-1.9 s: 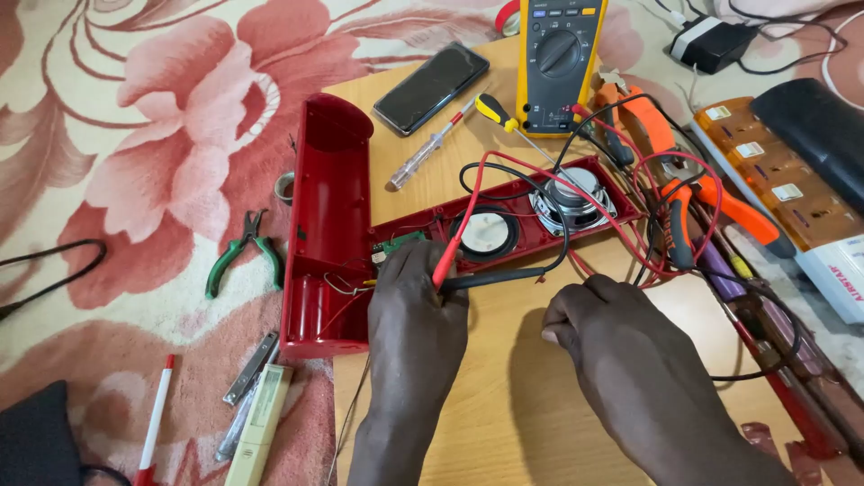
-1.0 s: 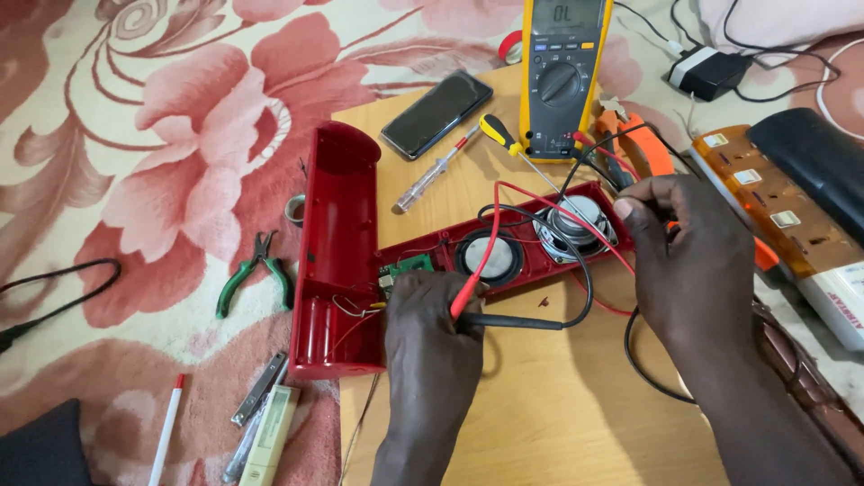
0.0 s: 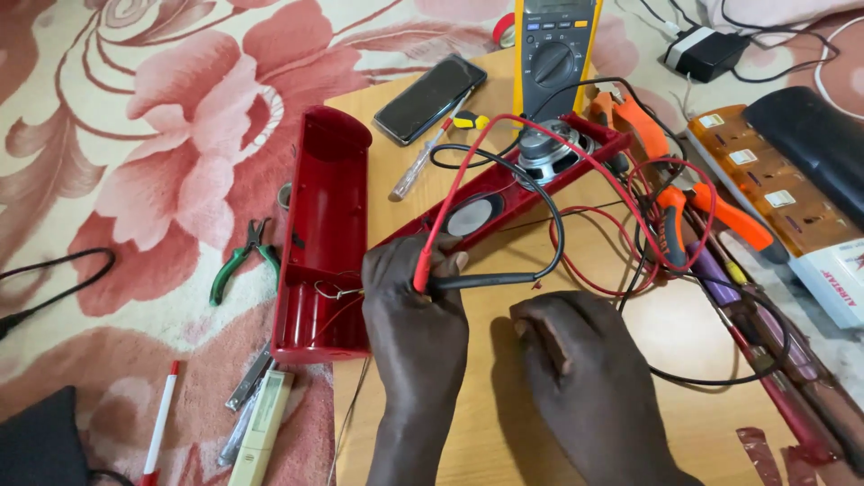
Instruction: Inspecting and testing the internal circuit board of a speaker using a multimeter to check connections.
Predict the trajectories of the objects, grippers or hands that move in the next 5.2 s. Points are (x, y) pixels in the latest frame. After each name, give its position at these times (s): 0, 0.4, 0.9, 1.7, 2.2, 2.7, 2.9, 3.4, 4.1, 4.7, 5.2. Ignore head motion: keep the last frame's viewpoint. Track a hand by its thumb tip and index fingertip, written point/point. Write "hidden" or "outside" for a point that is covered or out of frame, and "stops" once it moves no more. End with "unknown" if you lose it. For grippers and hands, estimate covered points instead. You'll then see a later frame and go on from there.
red multimeter probe: (423, 269) (404, 262) (392, 262) (373, 253) (356, 252) (347, 247) (361, 255) (407, 268) (419, 267) (427, 269) (429, 266)
black multimeter probe: (481, 281) (461, 275) (451, 271) (433, 264) (412, 263) (403, 260) (419, 268) (464, 286) (473, 290) stops
red speaker panel with drivers and circuit board: (489, 205) (485, 205) (485, 204) (502, 201) (504, 196) (506, 197) (507, 204) (493, 226) (489, 227) (485, 232) (481, 235)
left hand: (459, 255)/(456, 258) (454, 252)/(438, 274) (451, 252)/(426, 276) (441, 246)/(439, 255) (433, 251)/(408, 285) (432, 249)/(398, 284) (440, 252)/(413, 279) (454, 271)/(439, 280) (449, 265)/(453, 259) (449, 269)/(453, 276) (449, 273)/(451, 272)
right hand: (534, 335)/(521, 312) (478, 313)/(454, 267) (474, 288)/(454, 260) (468, 311)/(452, 269) (437, 303)/(416, 263) (491, 332)/(462, 282) (512, 361)/(498, 306) (588, 347)/(550, 306) (563, 356)/(546, 340) (567, 314)/(571, 288) (571, 175)/(568, 164)

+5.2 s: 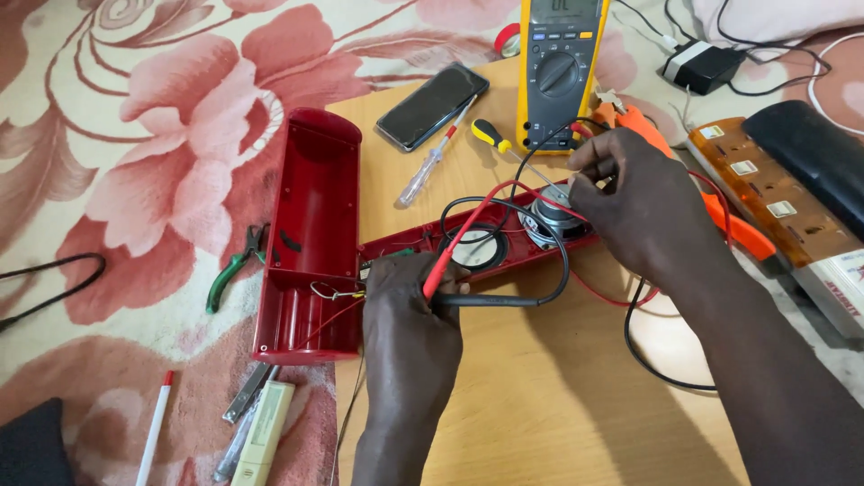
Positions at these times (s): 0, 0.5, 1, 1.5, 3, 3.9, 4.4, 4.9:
red multimeter probe: (436, 274) (438, 275) (412, 269) (422, 268) (434, 274) (429, 274) (430, 275) (436, 275)
black multimeter probe: (483, 300) (485, 298) (467, 288) (475, 290) (485, 289) (477, 289) (478, 289) (485, 291)
left hand: (456, 281)/(458, 280) (451, 284)/(464, 284) (450, 273)/(451, 284) (451, 274)/(455, 276) (480, 287)/(465, 304) (469, 281)/(452, 306) (465, 278)/(448, 306) (460, 289)/(458, 299)
right hand: (578, 184)/(574, 172) (604, 213)/(601, 224) (518, 313)/(512, 276) (556, 313)/(521, 294) (568, 327)/(560, 298) (649, 270)/(649, 256) (684, 290)/(665, 282) (631, 313)/(603, 267)

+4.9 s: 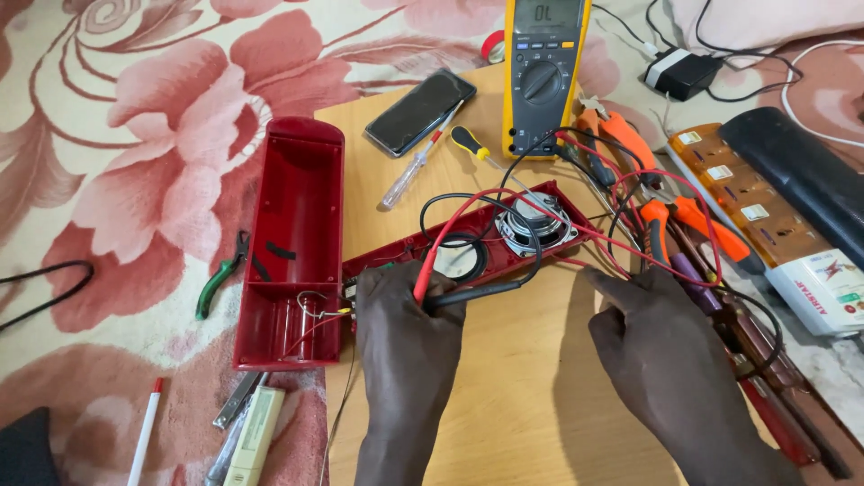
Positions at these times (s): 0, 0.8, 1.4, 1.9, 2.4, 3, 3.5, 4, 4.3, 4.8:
left hand: (448, 292)/(445, 301) (452, 293)/(450, 291) (467, 281)/(450, 277) (460, 281)/(447, 282) (463, 281)/(448, 269) (463, 284)/(448, 272) (464, 281)/(447, 275) (461, 282)/(446, 282) (463, 281)/(445, 280) (475, 269)/(439, 317)
right hand: (612, 313)/(586, 269) (620, 296)/(614, 272) (605, 296)/(595, 282) (645, 233)/(642, 223) (648, 234)/(652, 227) (643, 233)/(645, 233) (644, 236)/(641, 231) (654, 217)/(657, 209) (570, 198)/(572, 198) (625, 176)/(604, 162)

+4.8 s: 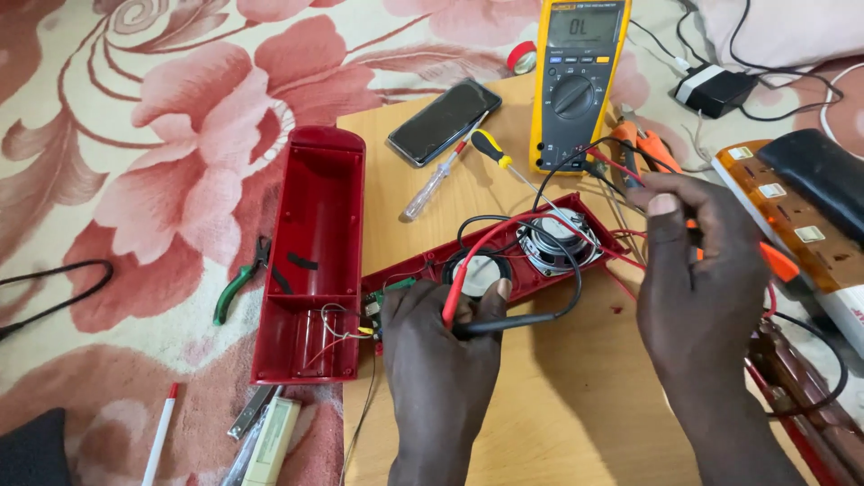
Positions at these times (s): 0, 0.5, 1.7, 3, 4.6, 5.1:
red multimeter probe: (452, 300) (433, 297) (496, 280) (542, 319) (620, 327) (629, 334)
black multimeter probe: (502, 324) (492, 323) (529, 294) (532, 304) (607, 318) (616, 323)
red speaker panel with drivers and circuit board: (491, 270) (489, 266) (487, 267) (487, 267) (545, 311) (549, 314)
hollow red speaker casing: (315, 257) (315, 257) (315, 257) (316, 256) (355, 371) (365, 353)
left hand: (503, 288)/(464, 335) (490, 284)/(463, 327) (486, 314)/(479, 316) (286, 317)/(261, 305) (394, 461)/(332, 438) (403, 461)/(336, 430)
right hand: (670, 200)/(645, 183) (547, 257)/(531, 233) (475, 309)/(486, 299) (498, 302)/(491, 331) (565, 312)/(547, 322) (572, 315)/(553, 324)

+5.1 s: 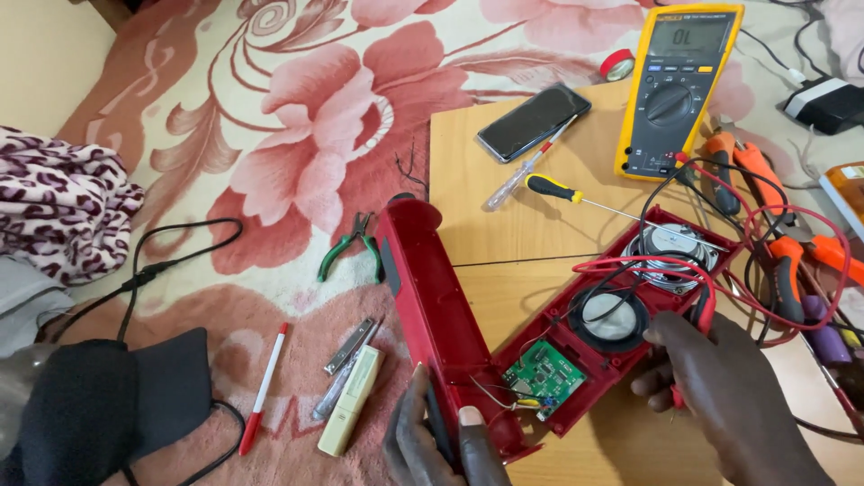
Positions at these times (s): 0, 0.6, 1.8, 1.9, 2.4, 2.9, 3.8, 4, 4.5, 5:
red multimeter probe: (699, 333) (655, 351) (671, 340) (648, 338) (584, 318) (473, 303) (489, 267) (483, 274) (486, 276) (488, 281)
black multimeter probe: (687, 321) (666, 319) (683, 334) (664, 326) (602, 312) (656, 286) (605, 291) (602, 290) (577, 289) (584, 293)
red speaker panel with drivers and circuit board: (617, 312) (602, 291) (588, 284) stops
hollow red speaker casing: (443, 321) (423, 304) (427, 263) (431, 263) (424, 257) stops
left hand: (473, 412)/(418, 377) (446, 376)/(406, 341) (435, 311)/(404, 295) (440, 319)/(409, 304) (593, 362)/(599, 346) (491, 337)/(506, 331) (500, 281)/(485, 284) (490, 288)/(483, 286) (497, 294)/(486, 297) (498, 300)/(488, 303)
right hand: (643, 310)/(623, 316) (617, 313)/(597, 315) (611, 301)/(582, 299) (623, 298)/(588, 298) (591, 307)/(554, 291) (614, 274)/(627, 283) (599, 282)/(588, 285) (589, 283)/(581, 282) (559, 301)/(562, 278) (564, 308)/(561, 293)

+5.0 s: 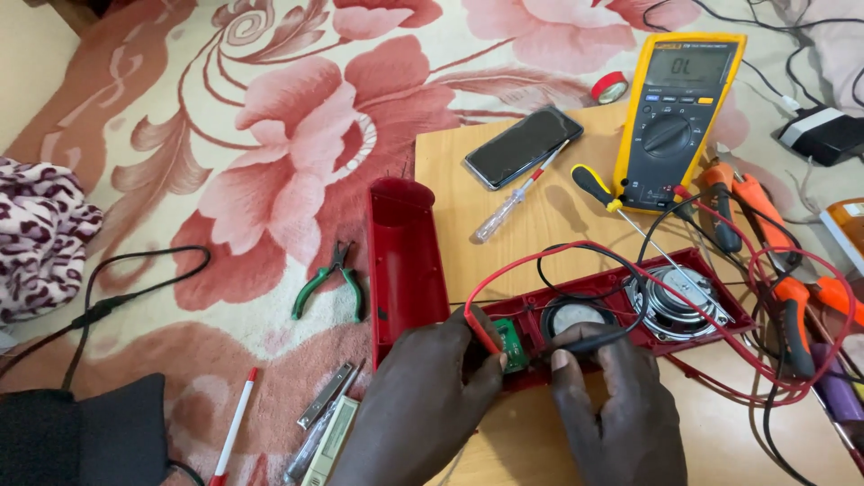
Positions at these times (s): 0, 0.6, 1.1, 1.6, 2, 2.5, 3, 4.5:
red multimeter probe: (482, 333) (488, 339) (492, 341) (493, 342) (494, 342) (493, 342) (490, 338) (483, 296)
black multimeter probe: (586, 344) (577, 346) (577, 351) (577, 351) (576, 352) (572, 352) (569, 349) (598, 324)
left hand: (493, 357)/(482, 358) (494, 360)/(485, 362) (496, 364)/(490, 363) (496, 360)/(491, 359) (499, 362)/(493, 356) (499, 365)/(490, 362) (501, 365)/(500, 354) (491, 312)/(496, 314)
right hand: (565, 363)/(561, 342) (560, 364)/(557, 343) (558, 369)/(554, 348) (556, 370)/(557, 346) (557, 369)/(553, 346) (556, 370)/(553, 344) (552, 366)/(549, 344) (574, 334)/(572, 318)

